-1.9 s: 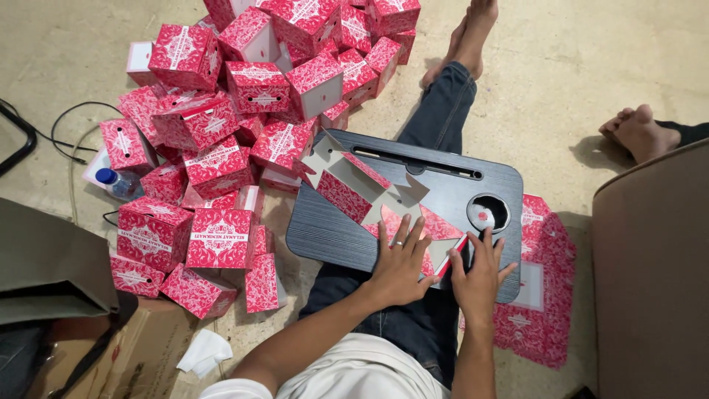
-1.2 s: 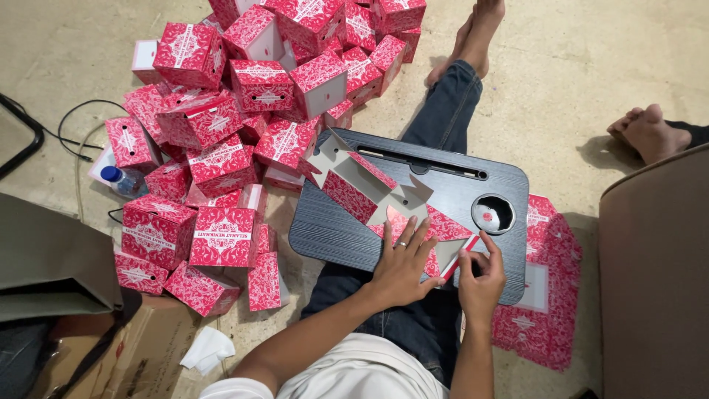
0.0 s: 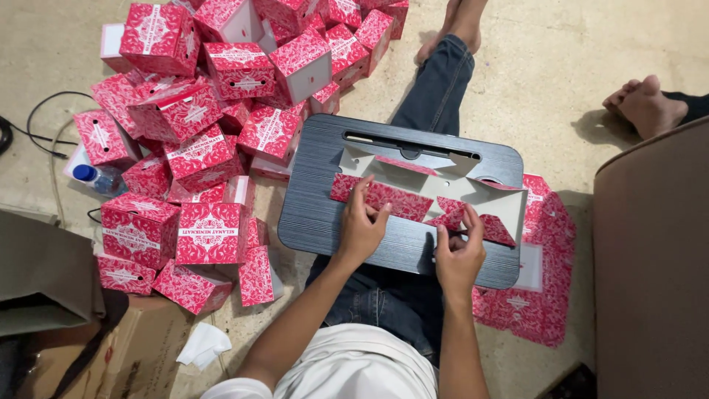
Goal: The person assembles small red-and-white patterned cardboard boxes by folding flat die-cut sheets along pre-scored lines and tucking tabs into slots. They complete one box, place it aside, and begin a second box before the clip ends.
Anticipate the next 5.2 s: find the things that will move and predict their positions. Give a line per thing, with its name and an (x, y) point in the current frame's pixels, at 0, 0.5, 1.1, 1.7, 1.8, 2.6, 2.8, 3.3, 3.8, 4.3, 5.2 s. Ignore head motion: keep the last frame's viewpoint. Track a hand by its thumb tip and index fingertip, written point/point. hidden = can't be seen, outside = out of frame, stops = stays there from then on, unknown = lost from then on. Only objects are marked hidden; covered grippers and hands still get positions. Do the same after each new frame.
red-and-white patterned cardboard box: (427, 199) (434, 203) (439, 203) (438, 194) (439, 194) (446, 191) (448, 189) (457, 196) (452, 189) (394, 182) (376, 167)
left hand: (386, 209)/(372, 177) (392, 212)/(384, 212) (398, 225)/(396, 217) (400, 221)/(395, 214) (399, 220)/(395, 213) (364, 204)/(352, 179) (375, 209)/(378, 208) (395, 211)/(418, 191) (415, 264)/(425, 226) (417, 274)/(431, 237) (372, 201)/(383, 198)
right hand: (444, 228)/(472, 204) (448, 236)/(461, 226) (438, 225)/(430, 222) (427, 218)/(423, 217) (425, 220)/(418, 217) (436, 221)/(429, 212) (434, 221)/(430, 211) (430, 228)/(418, 224) (443, 234)/(450, 219) (416, 238)/(456, 198) (401, 224)/(408, 222)

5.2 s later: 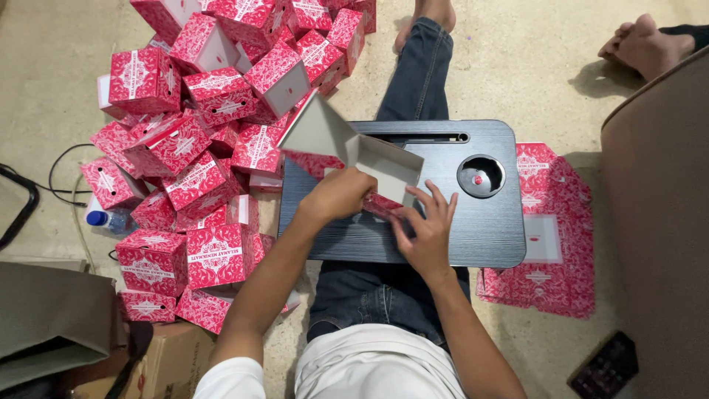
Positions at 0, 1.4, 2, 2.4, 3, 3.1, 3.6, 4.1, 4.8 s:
red-and-white patterned cardboard box: (357, 164) (372, 181) (386, 177) (400, 177) (397, 179) (394, 178) (390, 198) (392, 204) (394, 209)
left hand: (360, 197)/(371, 193) (382, 217)/(385, 187) (393, 231)/(404, 209) (360, 229)/(364, 224) (405, 235)/(381, 171) (397, 222)/(377, 167) (367, 176)/(364, 147) (357, 182)/(364, 152) (355, 189)/(363, 158)
right hand: (390, 216)/(395, 213) (424, 226)/(422, 228) (408, 222)/(409, 221) (381, 244)/(387, 230) (427, 213)/(446, 173) (427, 208)/(437, 174) (417, 184)/(437, 147) (431, 185)/(443, 152) (431, 194)/(445, 161)

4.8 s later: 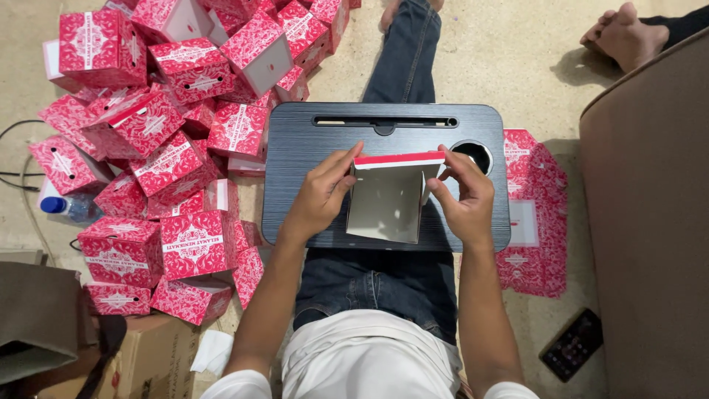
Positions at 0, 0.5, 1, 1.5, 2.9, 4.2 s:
red-and-white patterned cardboard box: (391, 196) (388, 199) (390, 187) (390, 178) (383, 183) (393, 213)
left hand: (352, 175)/(361, 142) (354, 180)/(362, 146) (355, 184)/(364, 157) (355, 192)/(358, 170) (352, 215)/(350, 214) (367, 235)/(344, 192)
right hand: (429, 180)/(445, 147) (425, 185)/(439, 155) (421, 189)/(433, 165) (422, 200)/(430, 183) (413, 223)/(411, 218) (437, 230)/(444, 211)

